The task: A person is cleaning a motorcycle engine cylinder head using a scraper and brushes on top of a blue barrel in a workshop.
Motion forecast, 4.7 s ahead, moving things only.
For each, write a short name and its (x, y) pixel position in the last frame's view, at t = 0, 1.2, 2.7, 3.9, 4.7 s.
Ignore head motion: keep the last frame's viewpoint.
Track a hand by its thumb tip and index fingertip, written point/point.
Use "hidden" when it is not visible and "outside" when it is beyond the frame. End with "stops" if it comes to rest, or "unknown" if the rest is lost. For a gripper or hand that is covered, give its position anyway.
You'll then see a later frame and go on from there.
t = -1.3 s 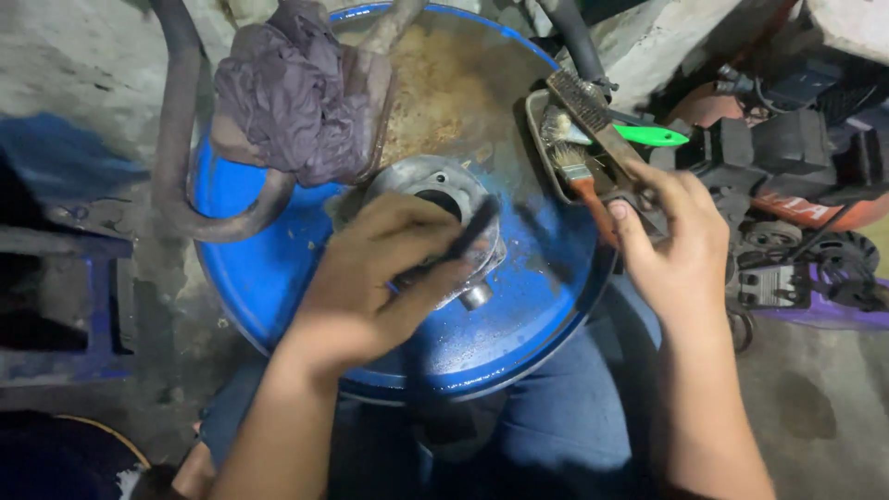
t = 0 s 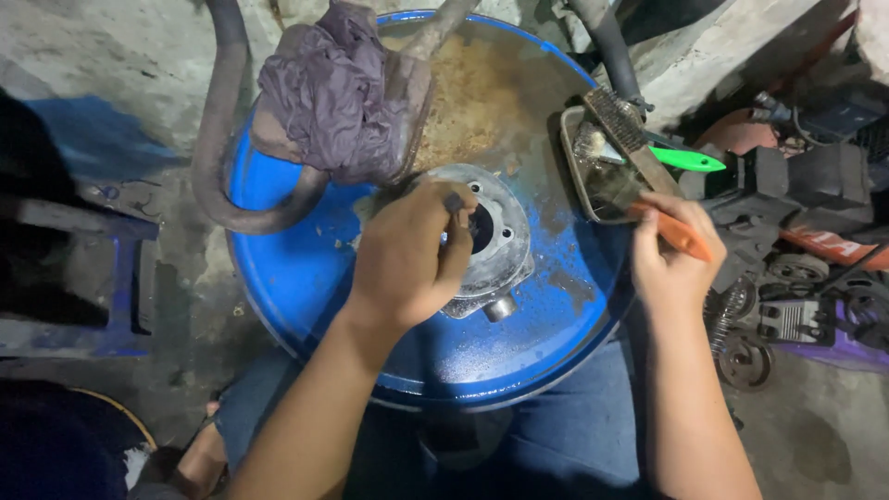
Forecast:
orange-handled paintbrush: (653, 218) (703, 213) (687, 205) (696, 205) (699, 199)
thin dark metal scraper: (453, 214) (473, 201) (475, 202) (467, 201) (467, 199)
left hand: (462, 213)/(476, 206) (478, 210)/(470, 230) (481, 213)/(470, 237) (484, 209)/(464, 235) (477, 209)/(458, 230)
right hand: (652, 213)/(643, 200) (701, 217)/(699, 196) (682, 211)/(682, 195) (691, 214)/(689, 195) (700, 212)/(702, 185)

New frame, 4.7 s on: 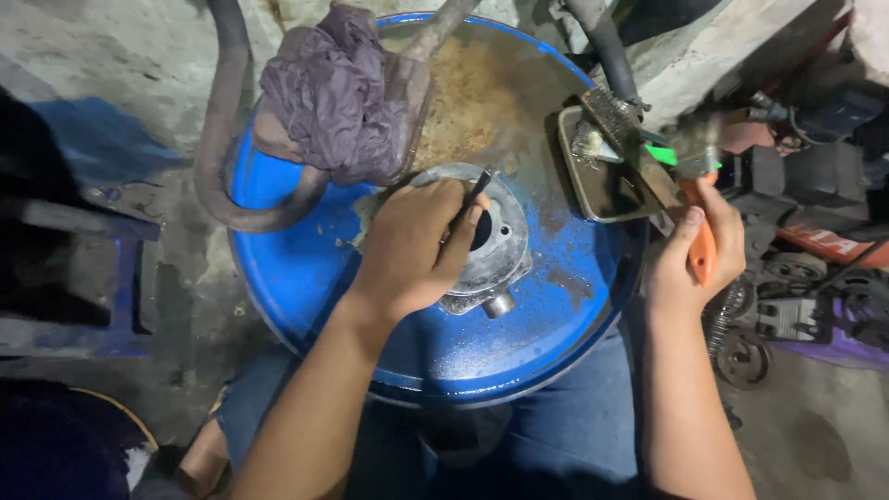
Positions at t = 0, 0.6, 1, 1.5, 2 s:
orange-handled paintbrush: (699, 197) (678, 217) (677, 226) (658, 296) (620, 298)
right hand: (700, 210)/(702, 183) (705, 215)/(684, 213) (715, 213)/(687, 221) (741, 290)/(643, 280) (669, 281)/(622, 292)

